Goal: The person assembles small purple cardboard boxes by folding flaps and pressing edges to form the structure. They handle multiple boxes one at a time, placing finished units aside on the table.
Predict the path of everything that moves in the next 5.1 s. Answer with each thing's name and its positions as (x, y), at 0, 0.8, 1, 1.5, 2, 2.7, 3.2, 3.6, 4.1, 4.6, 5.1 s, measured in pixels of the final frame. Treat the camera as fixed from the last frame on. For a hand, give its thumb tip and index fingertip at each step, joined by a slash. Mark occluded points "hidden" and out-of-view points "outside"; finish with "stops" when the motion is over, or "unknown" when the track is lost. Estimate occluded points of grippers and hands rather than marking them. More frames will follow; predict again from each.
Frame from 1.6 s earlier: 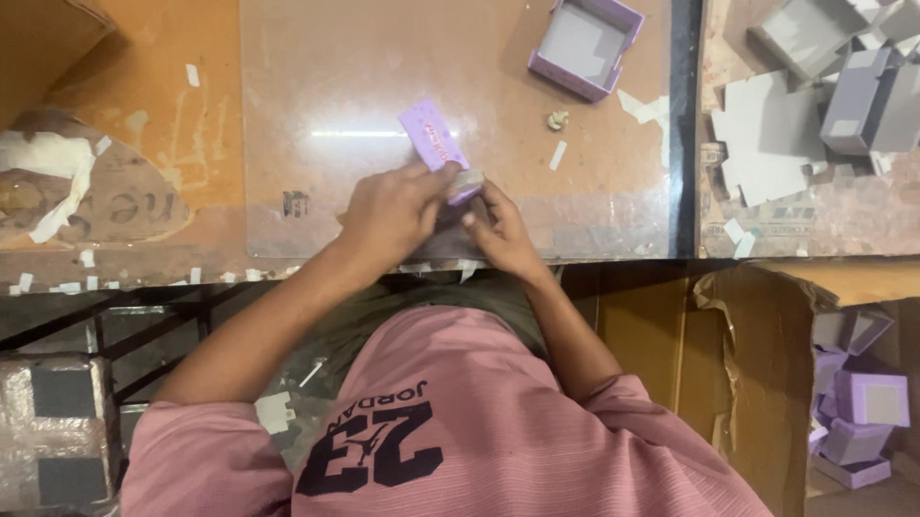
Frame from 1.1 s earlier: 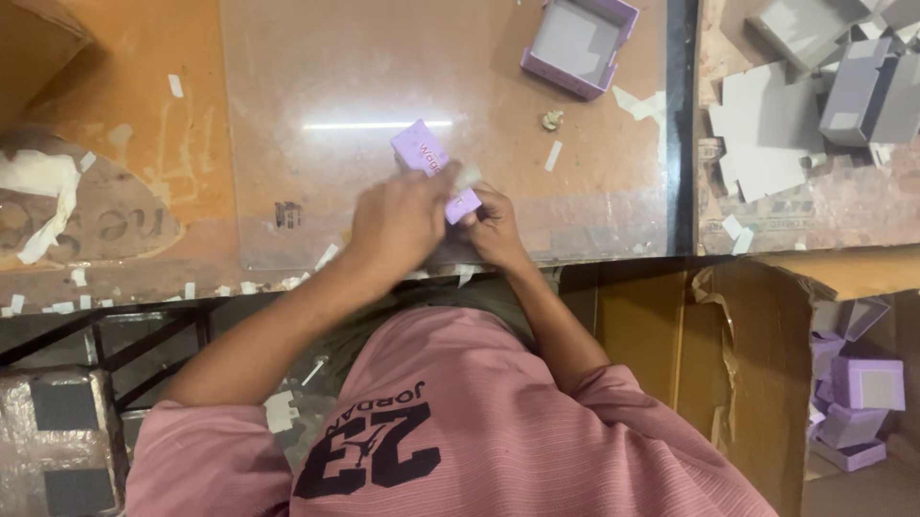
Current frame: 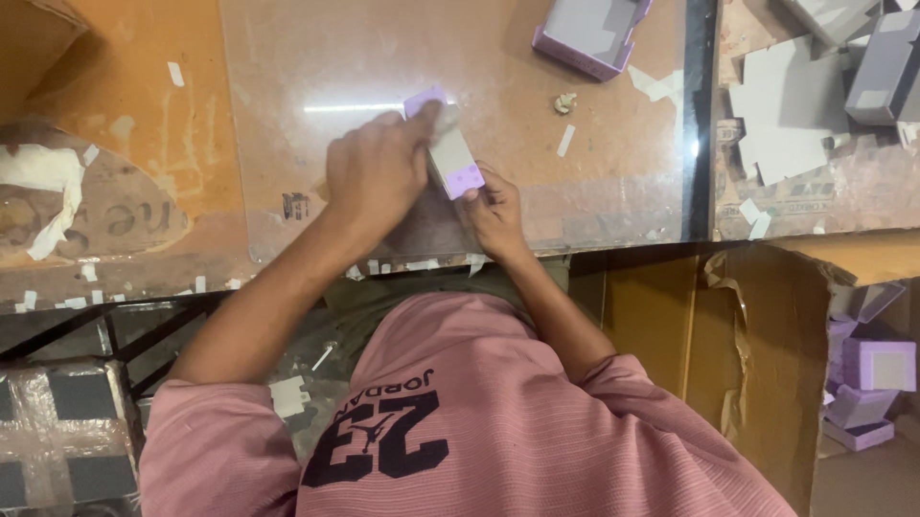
small purple cardboard box: (443, 144) (492, 153) (479, 151) (452, 170) (465, 147) (453, 158) (450, 159) (474, 154) (453, 183) (462, 172) (462, 175)
flat pale smoothing tool: (437, 121) (468, 170) (482, 176) (458, 118) (464, 154) (434, 94) (465, 166) (458, 172) (440, 101) (467, 141) (428, 150)
left hand: (417, 146)/(435, 109) (436, 179)/(464, 142) (451, 191)/(479, 156) (438, 129)/(451, 100) (443, 166)/(460, 134) (412, 106)/(430, 70) (446, 184)/(460, 151) (435, 193)/(452, 158) (420, 121)/(430, 96) (446, 160)/(451, 144) (471, 160)/(477, 142)
right hand: (465, 191)/(451, 180) (474, 203)/(470, 175) (470, 207)/(461, 187) (458, 200)/(452, 168) (446, 205)/(444, 178) (478, 194)/(466, 162) (484, 200)/(465, 178) (476, 211)/(476, 177) (507, 195)/(533, 147) (452, 228)/(516, 131) (452, 227)/(522, 132)

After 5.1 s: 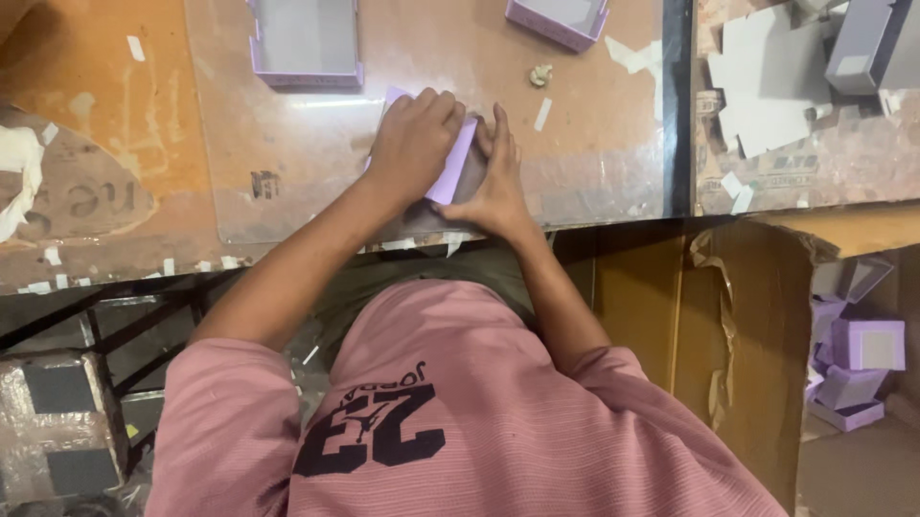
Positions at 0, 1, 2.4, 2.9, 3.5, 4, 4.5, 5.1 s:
small purple cardboard box: (443, 151) (421, 135) (413, 143) (471, 143) hidden hidden hidden hidden
small purple cardboard box: (306, 36) (306, 36) (306, 36) (306, 36) (306, 36) (327, 25) (393, 138) (412, 131)
flat pale smoothing tool: (404, 123) (309, 145) (256, 190) (256, 190) (246, 180) (243, 153) (340, 94) (404, 157)
left hand: (450, 134)/(456, 114) (307, 149)/(302, 122) (353, 174)/(363, 153) (362, 198)/(358, 191) (306, 169)/(256, 148) (258, 174)/(230, 131) (324, 116)/(348, 63) (376, 164)/(421, 107)
right hand: (435, 206)/(503, 104) (433, 186)/(487, 112) (426, 190)/(474, 143) (462, 202)/(531, 164) (671, 226)/(716, 230) (369, 99)/(357, 94) (420, 198)/(410, 172) (417, 193)/(411, 173)

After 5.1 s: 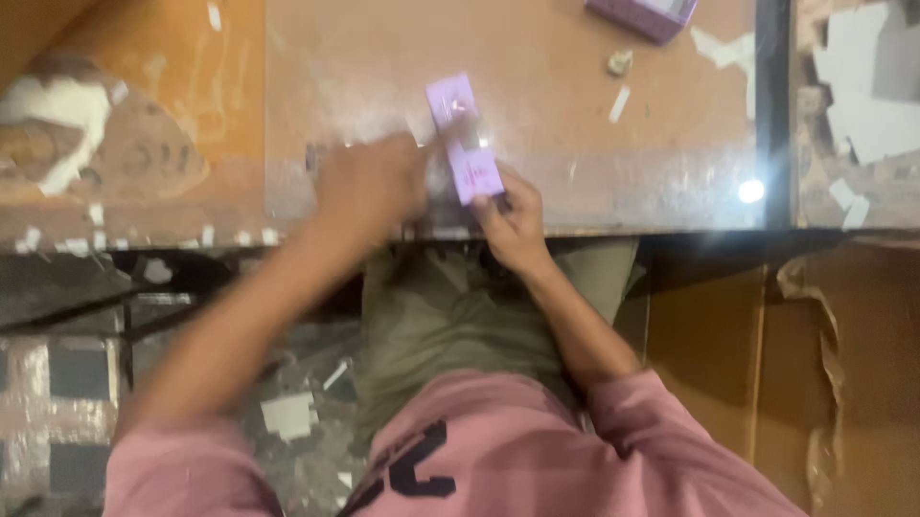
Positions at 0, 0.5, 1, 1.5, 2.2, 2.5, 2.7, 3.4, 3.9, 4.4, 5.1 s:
small purple cardboard box: (463, 139) (472, 146) (452, 171) (457, 151) (456, 163) (474, 146) (485, 153) (476, 167) (467, 150) (466, 173) (455, 167)
flat pale smoothing tool: (463, 134) (465, 155) (453, 108) (432, 77) (443, 96) (418, 150) (444, 158) (457, 87) (463, 167) (366, 163) (450, 203)
left hand: (430, 149)/(482, 90) (422, 173)/(457, 135) (413, 116)/(443, 79) (422, 88)/(444, 48) (435, 98)/(450, 88) (397, 163)/(424, 155) (419, 163)/(451, 150) (436, 96)/(461, 67) (453, 207)/(457, 187) (377, 164)/(377, 155) (439, 208)/(435, 190)
right hand: (467, 192)/(460, 175) (467, 206)/(459, 168) (467, 216)/(458, 185) (478, 205)/(476, 180) (456, 209)/(532, 115) (464, 201)/(542, 121) (463, 206)/(547, 118) (454, 201)/(547, 116) (453, 195)/(541, 126) (515, 193)/(494, 142) (459, 192)/(496, 119)

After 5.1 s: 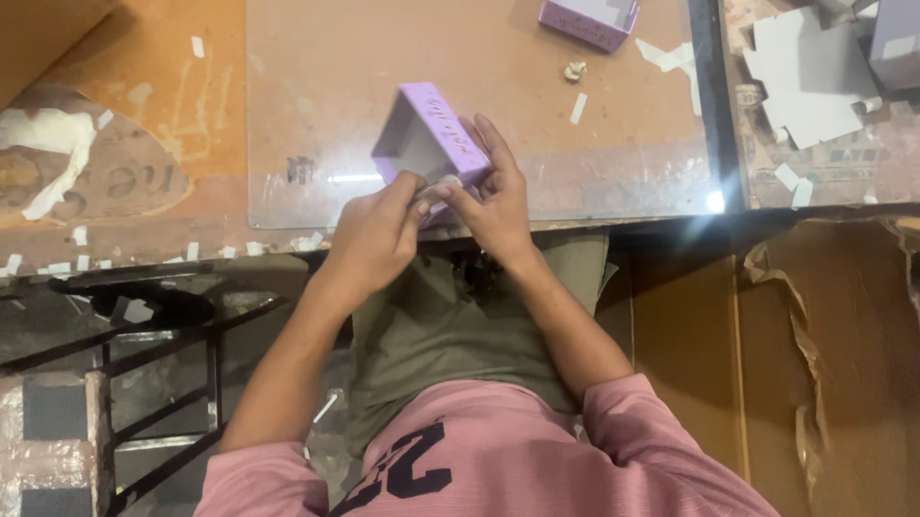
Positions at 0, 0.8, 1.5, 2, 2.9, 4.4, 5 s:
small purple cardboard box: (430, 148) (398, 139) (413, 139) (387, 128) (454, 144) hidden hidden
small purple cardboard box: hidden hidden hidden hidden (486, 49) (477, 90) (455, 171)
flat pale smoothing tool: (433, 194) (426, 160) (378, 115) (425, 161) (437, 175) (368, 213) (483, 180)
left hand: (424, 201)/(420, 186) (404, 187)/(423, 139) (408, 130)/(376, 83) (425, 187)/(413, 136) (403, 209)/(422, 168) (373, 226)/(364, 193) (458, 190)/(488, 140)
right hand: (442, 186)/(472, 119) (442, 169)/(438, 131) (434, 171)/(418, 133) (410, 200)/(423, 130) (485, 185)/(495, 144) (500, 114)/(506, 113) (481, 212)/(471, 202)

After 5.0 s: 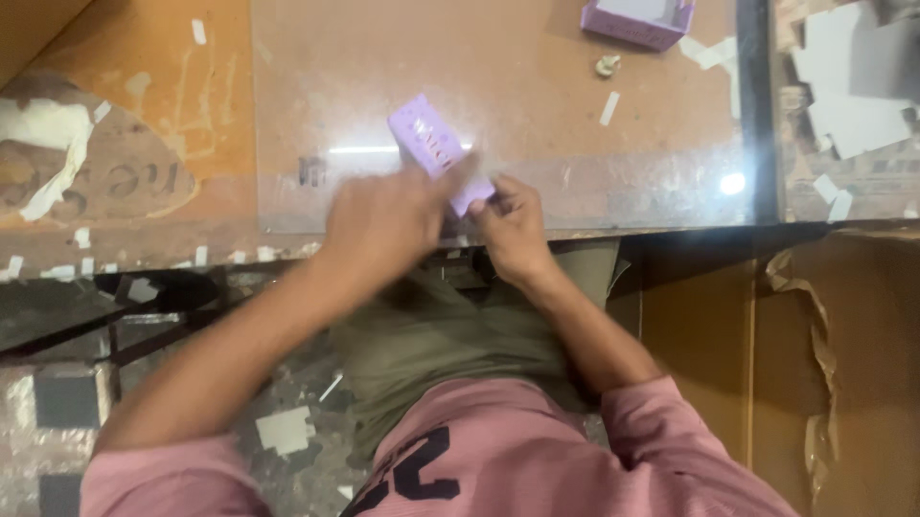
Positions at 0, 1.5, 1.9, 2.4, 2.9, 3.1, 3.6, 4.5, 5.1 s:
small purple cardboard box: (438, 154) (482, 133) (453, 150) (449, 137) (469, 159) (480, 163) (457, 140) stops
flat pale smoothing tool: (469, 168) (475, 155) (415, 67) (465, 171) (444, 112) (475, 156) (427, 158) (415, 117) (405, 156)
left hand: (440, 178)/(475, 122) (430, 182)/(464, 142) (405, 90)/(418, 44) (432, 191)/(472, 143) (421, 142)/(441, 91) (444, 173)/(466, 135) (454, 181)/(484, 170) (413, 119)/(431, 114) (391, 191)/(392, 158)
right hand: (467, 198)/(457, 186) (481, 199)/(472, 180) (474, 207)/(458, 180) (472, 196)/(463, 192) (495, 208)/(482, 183) (538, 170)/(529, 140) (468, 216)/(543, 82) (473, 200)/(527, 86) (467, 207)/(527, 97)

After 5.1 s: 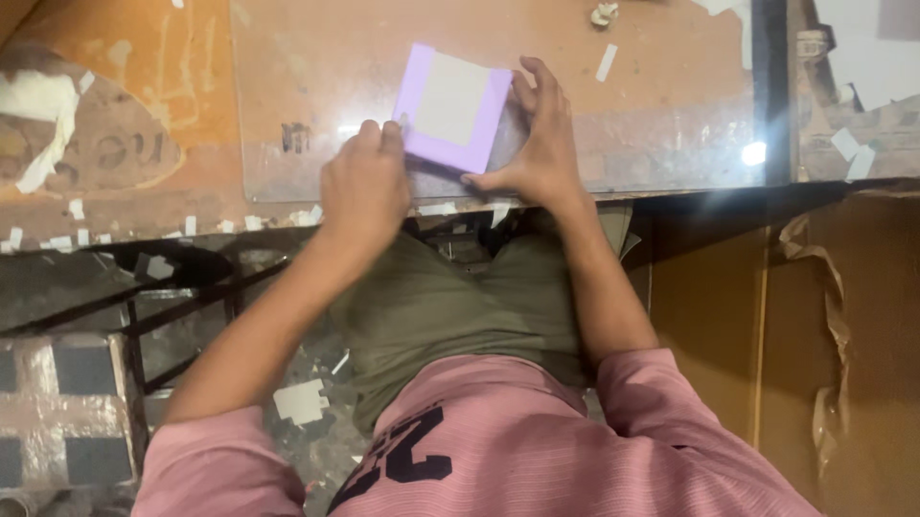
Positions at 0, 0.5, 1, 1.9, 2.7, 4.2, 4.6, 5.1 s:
small purple cardboard box: (451, 109) (453, 97) (383, 131) (476, 105) (476, 87) (452, 119) (443, 105) (434, 114)
flat pale smoothing tool: (401, 125) (451, 149) (232, 119) (448, 143) hidden hidden hidden hidden
left hand: (387, 162)/(388, 127) (447, 166)/(454, 149) (248, 128)/(251, 128) (457, 173)/(436, 133) (419, 143)/(439, 105) (426, 169)/(437, 146) (432, 189)/(439, 169) (411, 168)/(429, 129)
right hand: (468, 178)/(530, 57) (475, 170)/(527, 72) (447, 238)/(420, 234) (490, 118)/(488, 52) (490, 89)/(480, 40) (419, 120)/(447, 26) (434, 152)/(437, 65) (434, 148)/(425, 78)

